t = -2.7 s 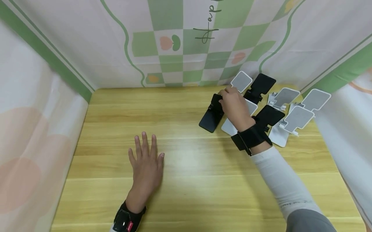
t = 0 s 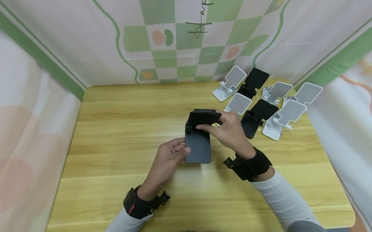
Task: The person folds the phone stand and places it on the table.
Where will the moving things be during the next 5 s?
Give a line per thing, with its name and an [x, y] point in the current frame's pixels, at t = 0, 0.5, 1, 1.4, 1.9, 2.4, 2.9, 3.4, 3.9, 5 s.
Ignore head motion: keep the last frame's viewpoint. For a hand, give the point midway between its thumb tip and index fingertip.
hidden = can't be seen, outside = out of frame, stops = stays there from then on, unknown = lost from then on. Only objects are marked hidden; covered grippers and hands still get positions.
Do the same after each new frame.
black folding phone stand: [199, 135] [199, 136] [197, 145] [196, 145] [195, 146] [194, 143] [195, 143] [195, 143] [193, 144] [163, 134]
left hand: [195, 145] [194, 144] [193, 147] [191, 144] [190, 140] [188, 139] [189, 140] [189, 140] [188, 143] [164, 136]
right hand: [204, 122] [203, 124] [200, 133] [199, 136] [201, 136] [216, 126] [211, 141] [211, 141] [208, 144] [191, 138]

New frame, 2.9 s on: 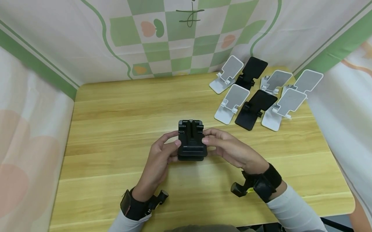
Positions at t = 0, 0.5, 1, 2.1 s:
black folding phone stand: [192, 140] [192, 140] [190, 140] [159, 132]
left hand: [185, 136] [185, 137] [185, 139] [160, 134]
right hand: [208, 137] [208, 137] [205, 140] [187, 134]

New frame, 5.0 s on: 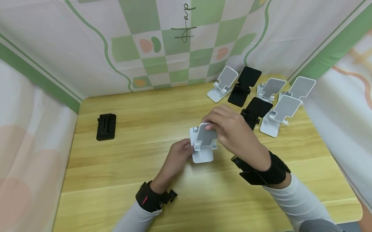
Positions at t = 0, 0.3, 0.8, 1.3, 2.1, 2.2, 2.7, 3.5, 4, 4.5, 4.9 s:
white folding phone stand: [203, 142] [203, 143] [200, 138] [200, 139] [201, 142] [201, 142] [198, 140] [195, 141] [187, 134] [185, 135] [187, 138]
left hand: [202, 144] [202, 146] [199, 146] [199, 146] [201, 148] [201, 148] [199, 145] [196, 142] [185, 135] [183, 136] [183, 138]
right hand: [211, 125] [210, 125] [204, 128] [203, 131] [203, 129] [203, 129] [206, 121] [200, 132] [190, 144] [198, 129] [200, 135]

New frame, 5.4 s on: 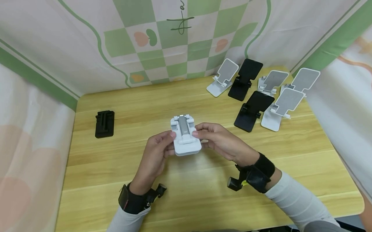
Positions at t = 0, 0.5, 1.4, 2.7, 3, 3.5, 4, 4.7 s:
white folding phone stand: [185, 135] [186, 135] [183, 133] [128, 118] [128, 118] [126, 122] stops
black folding phone stand: [254, 111] [254, 111] [254, 111] [251, 112] [251, 112] [249, 106] [232, 116] [210, 133]
left hand: [182, 133] [184, 135] [184, 139] [135, 126] [136, 128] [148, 118] [197, 129] [211, 139]
right hand: [199, 132] [199, 133] [192, 140] [269, 92] [270, 92] [269, 88] [247, 94] [215, 108]

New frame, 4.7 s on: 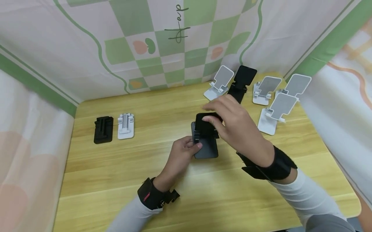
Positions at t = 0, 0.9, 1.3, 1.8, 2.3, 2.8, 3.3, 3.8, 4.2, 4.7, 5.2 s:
black folding phone stand: [206, 135] [200, 131] [199, 132] [199, 132] [197, 131] [191, 131] [183, 124] [179, 124] [183, 127] stops
left hand: [208, 142] [200, 138] [202, 140] [201, 139] [200, 137] [195, 132] [184, 126] [180, 126] [182, 129] stops
right hand: [211, 112] [203, 122] [204, 121] [204, 113] [203, 111] [199, 120] [189, 134] [194, 127] [199, 126] [200, 129] [199, 131]

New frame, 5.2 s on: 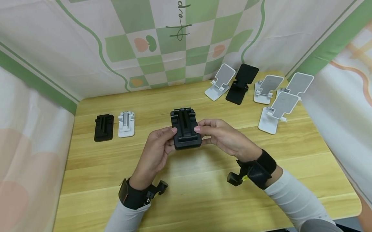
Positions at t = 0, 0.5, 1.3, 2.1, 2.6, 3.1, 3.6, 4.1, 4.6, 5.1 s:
black folding phone stand: [186, 128] [184, 129] [182, 130] [145, 123] stops
white folding phone stand: [278, 113] [278, 113] [278, 113] [278, 113] [277, 113] [276, 113] [278, 113] [258, 109] [229, 126] [218, 137]
left hand: [184, 128] [182, 127] [185, 131] [149, 124] [154, 119] [154, 120] [155, 121] [167, 117] [206, 133] [211, 141]
right hand: [201, 129] [200, 132] [192, 138] [247, 104] [291, 92] [292, 93] [291, 93] [274, 89] [240, 101] [222, 113]

